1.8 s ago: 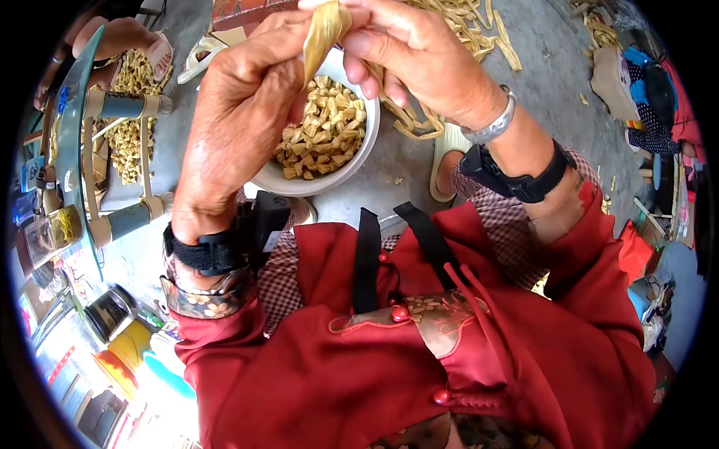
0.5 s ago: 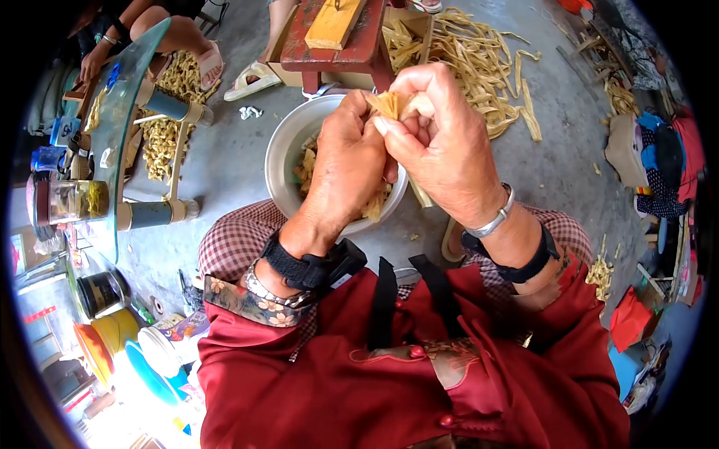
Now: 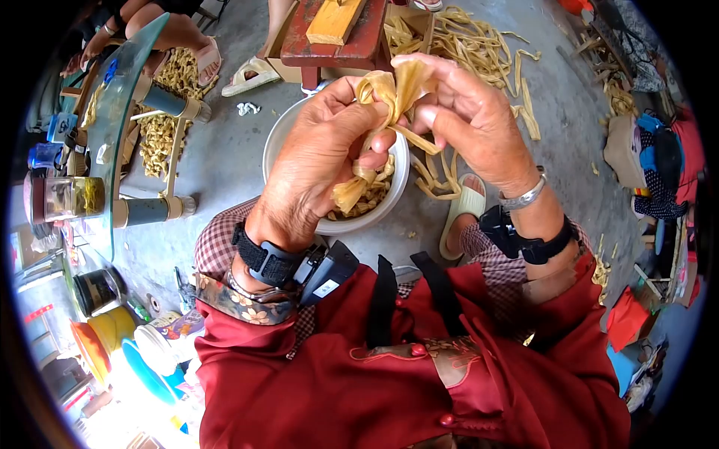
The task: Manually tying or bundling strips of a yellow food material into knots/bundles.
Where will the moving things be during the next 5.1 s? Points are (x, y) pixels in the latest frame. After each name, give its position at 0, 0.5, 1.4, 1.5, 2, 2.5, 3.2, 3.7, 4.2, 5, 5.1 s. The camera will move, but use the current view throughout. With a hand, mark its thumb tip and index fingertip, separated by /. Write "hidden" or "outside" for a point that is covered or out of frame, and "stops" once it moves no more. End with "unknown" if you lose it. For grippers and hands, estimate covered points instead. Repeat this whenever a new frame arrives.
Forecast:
short yellow tofu skin strip: (388, 99) (368, 102) (386, 114) (392, 114) (403, 116) (404, 109) (414, 132) (413, 104) (411, 95) (427, 45) (421, 49)
left hand: (382, 100)/(389, 95) (380, 101)/(389, 101) (396, 126)/(393, 114) (395, 125)/(392, 113) (388, 131)/(394, 113) (387, 118)/(390, 94) (415, 147)/(426, 122) (383, 139)/(387, 55) (371, 132)/(371, 63) (360, 82)/(368, 69) (340, 84)/(354, 74)
right hand: (421, 111)/(402, 68) (393, 122)/(390, 106) (400, 128)/(405, 114) (400, 126)/(404, 105) (402, 129)/(405, 118) (401, 116)/(393, 114) (431, 99)/(421, 114) (467, 66)/(386, 101) (366, 110)/(369, 123) (381, 44)/(389, 59) (378, 47)/(389, 58)

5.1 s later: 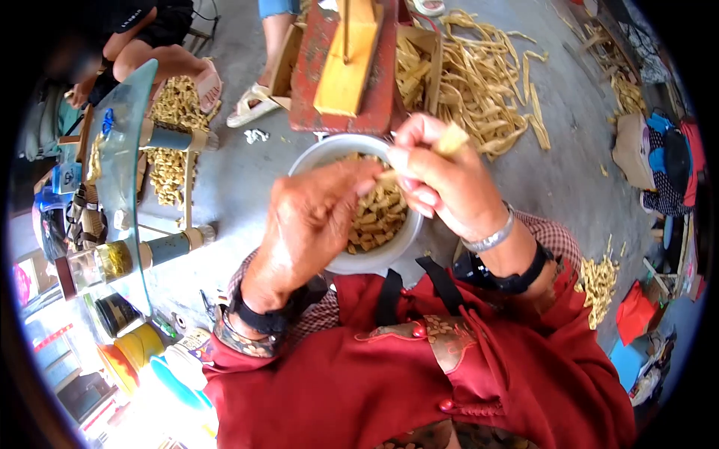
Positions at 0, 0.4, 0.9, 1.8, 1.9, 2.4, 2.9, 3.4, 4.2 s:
short yellow tofu skin strip: (440, 146) (367, 39) (353, 26) (348, 48) (347, 41) (320, 54) (358, 186) hidden hidden
left hand: (359, 188)/(372, 174) (308, 35)/(312, 39) (325, 19)/(320, 24) (332, 40)/(331, 42) (328, 30)/(327, 36) (312, 43)/(313, 47) (360, 158)/(358, 181) (364, 203)/(360, 175) (404, 233)/(424, 260)
right hand: (396, 151)/(407, 160) (402, 11)/(384, 34) (374, 13)/(372, 22) (364, 37)/(365, 44) (364, 33)/(362, 39) (378, 48)/(374, 49) (454, 79)/(448, 79) (445, 188)/(438, 178) (390, 312)/(387, 300)

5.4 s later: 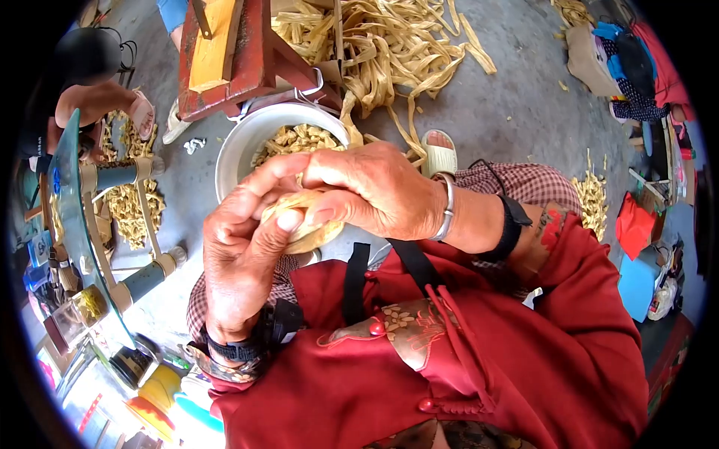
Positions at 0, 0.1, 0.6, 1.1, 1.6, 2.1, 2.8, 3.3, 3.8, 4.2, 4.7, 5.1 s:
long yellow tofu skin strip: (306, 219) (308, 219) (316, 206) (332, 168) (263, 175) (253, 171) (187, 7) (143, 150) (286, 127) (259, 198) (244, 211) (284, 231)
left hand: (301, 219)/(300, 160) (291, 217)/(291, 149) (304, 180)/(318, 142) (212, 186)/(283, 184) (301, 174)/(304, 162) (287, 164)/(285, 162) (150, 15)/(154, 21) (217, 151)/(208, 148) (246, 167)/(249, 156) (246, 168)/(229, 151) (270, 222)/(224, 127) (227, 219)/(276, 142)
right hand: (308, 213)/(310, 183) (314, 214)/(302, 184) (310, 172)/(327, 119) (370, 132)/(379, 134) (313, 187)/(313, 187) (308, 179)/(315, 182) outside (173, 150)/(183, 136) (229, 289)/(258, 264) (243, 159)/(280, 161) (263, 196)/(265, 161) (274, 182)/(289, 86)

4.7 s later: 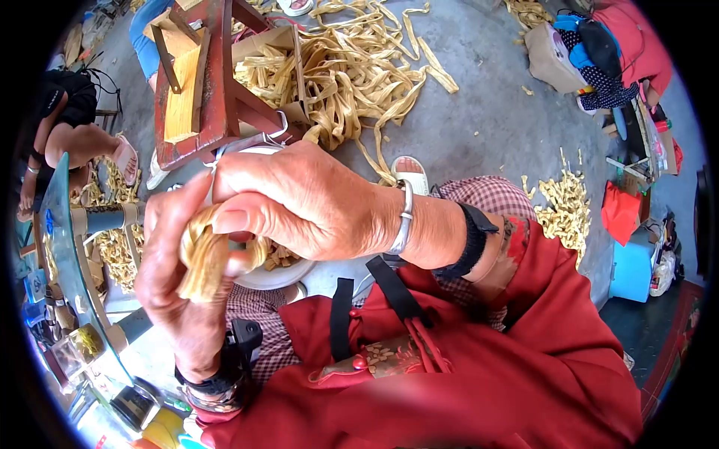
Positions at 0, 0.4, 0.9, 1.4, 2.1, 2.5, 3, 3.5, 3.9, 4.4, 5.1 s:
long yellow tofu skin strip: (208, 247) (243, 262) (221, 230) (183, 213) (170, 54) (247, 34) (199, 51) (273, 264) (213, 260) (229, 287) (270, 278)
left hand: (226, 255)/(189, 179) (191, 252)/(232, 188) (101, 266)/(143, 237) (136, 209)/(149, 201) (132, 70)/(142, 72) (164, 164)/(156, 174) (217, 108)/(182, 118) (268, 197)/(300, 209) (219, 275)/(215, 265) (202, 293)/(173, 235) (203, 250)/(271, 196)
right hand: (221, 234)/(224, 205) (231, 222)/(236, 140) (266, 211)/(278, 194) (210, 211)/(236, 221) (199, 35)/(229, 41) (261, 33)/(273, 61) (219, 72)/(211, 109) (280, 423)/(283, 401) (208, 220)/(226, 213) (222, 276)/(232, 241) (237, 211)/(250, 179)

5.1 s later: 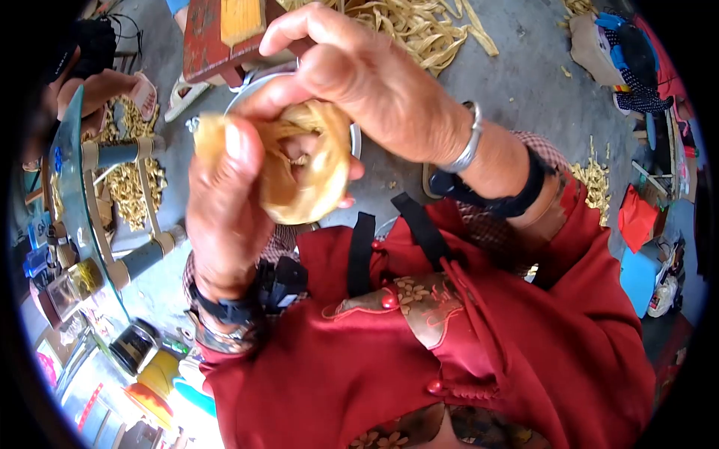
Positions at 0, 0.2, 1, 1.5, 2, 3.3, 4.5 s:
long yellow tofu skin strip: (306, 168) (279, 90) (250, 151) (239, 133) outside (322, 83) (267, 129)
left hand: (231, 117)/(318, 83) (131, 125)/(215, 64) (188, 100)/(244, 98) (263, 110)/(262, 115) outside (287, 142)/(289, 128) (293, 108)/(285, 65)
right hand: (290, 65)/(297, 61) (360, 18)/(349, 53) (292, 178)/(303, 167) (290, 142)/(304, 156) outside (240, 260)/(258, 239) (283, 97)/(280, 105)

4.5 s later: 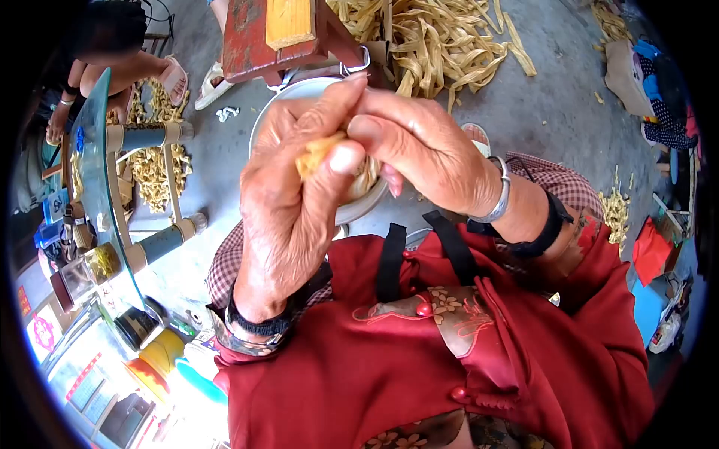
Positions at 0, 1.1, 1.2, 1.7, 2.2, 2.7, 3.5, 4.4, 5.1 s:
long yellow tofu skin strip: (331, 161) (306, 134) (279, 135) outside (301, 171) (324, 127) (332, 158) (301, 128) (266, 81)
left hand: (366, 147)/(354, 92) (275, 115)/(282, 117) (224, 117)/(235, 115) outside (284, 127)/(272, 132) (348, 164)/(360, 158) (332, 168)/(346, 96) (199, 113)/(299, 104) (206, 81)/(217, 82)
right hand: (353, 130)/(342, 132) (335, 146)/(359, 150) (327, 142)/(358, 149) outside (321, 182)/(351, 162) (304, 230)/(304, 203) (360, 145)/(329, 122) (377, 111)/(384, 119) (328, 68)/(360, 84)

